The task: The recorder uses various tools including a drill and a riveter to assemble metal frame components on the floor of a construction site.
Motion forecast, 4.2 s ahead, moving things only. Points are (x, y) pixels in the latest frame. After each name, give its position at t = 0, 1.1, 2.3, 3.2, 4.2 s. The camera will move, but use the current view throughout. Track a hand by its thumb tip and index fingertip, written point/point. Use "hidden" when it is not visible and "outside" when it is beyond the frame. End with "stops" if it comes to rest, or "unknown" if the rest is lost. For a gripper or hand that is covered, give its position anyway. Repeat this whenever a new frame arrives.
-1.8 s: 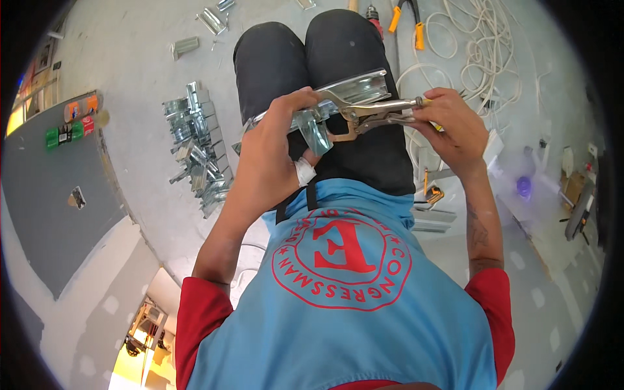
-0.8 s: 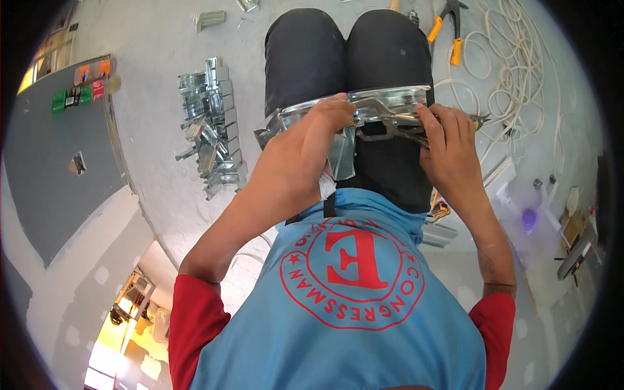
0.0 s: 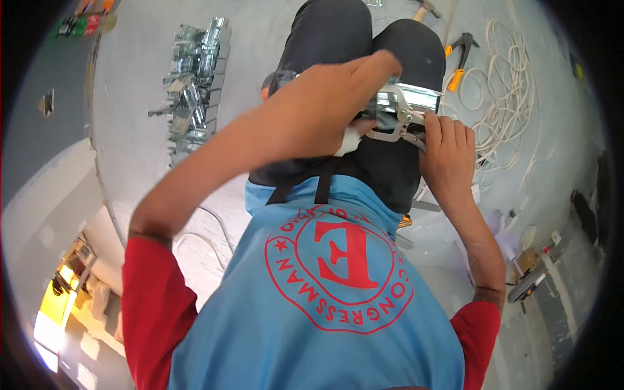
F-shaped metal channel frame: (380, 101) (360, 108) (367, 102) (367, 107) (363, 111)
left hand: (354, 117)/(391, 76) (388, 102)/(381, 67) (397, 91)/(381, 51) (398, 95)/(387, 53) (388, 100)/(386, 61)
right hand: (430, 137)/(429, 112) (427, 137)/(434, 115) (429, 122)/(430, 89) (440, 120)/(439, 116) (423, 127)/(442, 104)

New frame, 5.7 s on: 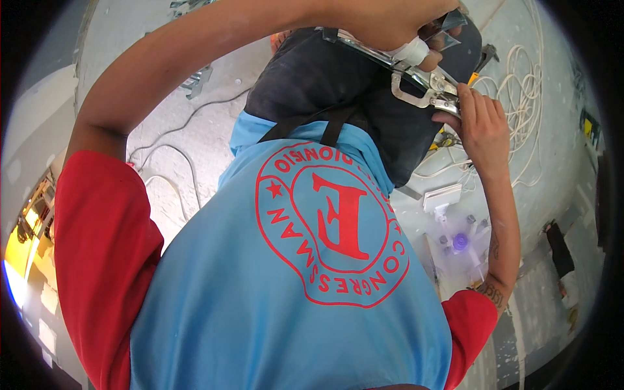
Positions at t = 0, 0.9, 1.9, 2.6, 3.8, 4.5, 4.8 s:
locking C-clamp pliers: (434, 93) (434, 94) (486, 66) (385, 40) (346, 16) (375, 49) (403, 77)
F-shaped metal channel frame: (402, 64) (406, 65) (478, 22) (488, 2) outside (407, 34) (422, 34)
left hand: (436, 59)/(434, 22) (431, 61)/(432, 24) (478, 81)/(457, 4) outside/(446, 2) outside outside/(412, 46) outside/(425, 47)
right hand: (441, 112)/(461, 84) (441, 108)/(463, 82) (486, 91)/(486, 87) (506, 145)/(588, 155) (501, 92)/(514, 77) (463, 36)/(458, 29) (483, 51)/(480, 40)

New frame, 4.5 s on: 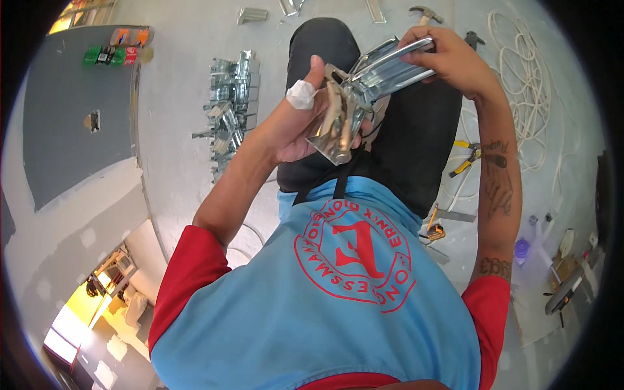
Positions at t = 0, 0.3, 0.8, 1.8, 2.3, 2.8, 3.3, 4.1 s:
locking C-clamp pliers: (337, 119) (353, 135) (356, 132) (326, 136) (331, 115) (323, 128) (324, 136) (305, 142)
F-shaped metal channel frame: (361, 90) (361, 88) (361, 82) (344, 84) (360, 90) (344, 103) (346, 103) (323, 104)
left hand: (312, 52)/(370, 96) (313, 54)/(374, 94) (311, 71)/(374, 64) (350, 143)/(340, 97) (333, 140)/(314, 104) (313, 147)/(300, 132) (320, 151)/(305, 153) (293, 148)/(277, 155)
right hand: (408, 57)/(403, 52) (424, 61)/(416, 53) (436, 63)/(427, 51) (424, 100)/(413, 88) (402, 118)/(401, 100) (386, 117)/(376, 102) (382, 125)/(374, 105) (381, 120)/(362, 101)

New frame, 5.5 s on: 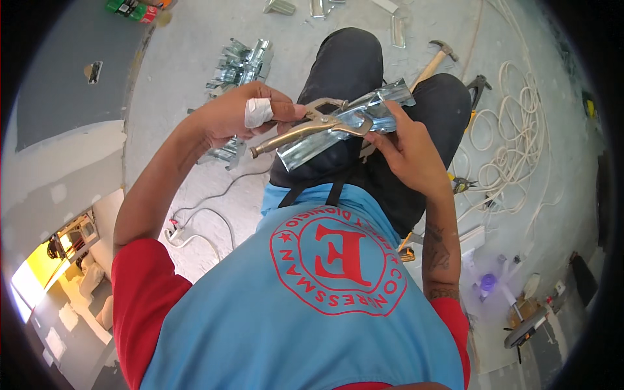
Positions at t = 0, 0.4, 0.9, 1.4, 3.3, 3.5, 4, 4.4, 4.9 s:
locking C-clamp pliers: (320, 121) (281, 66) (311, 161) (348, 168) stops
F-shaped metal channel frame: (353, 121) (345, 124) (419, 85) (418, 90) (398, 43) (393, 47) (401, 56) (404, 57) (398, 49)
left hand: (302, 108)/(282, 129) (257, 77)/(251, 99) (301, 159)/(286, 151) (402, 103)/(408, 124) (372, 82)/(380, 67) (377, 93)/(376, 76) (388, 58)/(387, 78) (398, 54)/(391, 79) (383, 40)/(387, 63)
right hand: (373, 132)/(379, 105) (362, 124)/(373, 115) (460, 58)/(462, 45) (482, 98)/(484, 78) (449, 140)/(470, 129) (444, 148)/(468, 130) (463, 147)/(471, 118) (452, 145)/(464, 119) (469, 137)/(493, 100)

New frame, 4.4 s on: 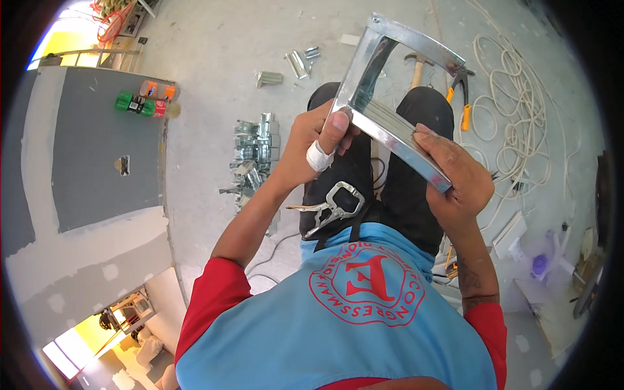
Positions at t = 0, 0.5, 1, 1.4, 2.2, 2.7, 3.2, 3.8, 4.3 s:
F-shaped metal channel frame: (356, 105) (351, 100) (296, 63) (315, 37) (370, 36) (366, 28) outside (352, 28) (326, 11)
left hand: (345, 109)/(359, 125) (335, 98)/(354, 111) (317, 80)/(306, 68) (327, 44)/(321, 24) (404, 48)/(375, 27) (402, 34)/(368, 10) outside (368, 6)/(318, 1) outside/(285, 4)
right hand: (429, 158)/(424, 132) (443, 143)/(440, 100) (425, 92)/(420, 68) outside outside outside (438, 62)/(432, 57) outside (388, 165)/(396, 35)

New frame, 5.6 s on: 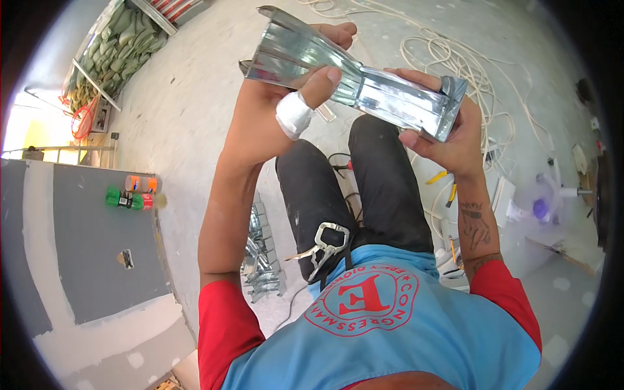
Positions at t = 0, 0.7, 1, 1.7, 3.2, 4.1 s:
F-shaped metal channel frame: (359, 85) (366, 97) (395, 100) (408, 99) (381, 71) (357, 85)
left hand: (343, 72)/(341, 35) (333, 37)/(320, 20) (332, 32)/(336, 41) (360, 59)/(348, 48) (328, 111)/(312, 73) (308, 119)/(310, 104)
right hand: (403, 133)/(403, 83) (409, 110)/(409, 67) (437, 85)/(422, 47) (474, 84)/(443, 65) (378, 106)/(379, 50) (366, 129)/(352, 46)

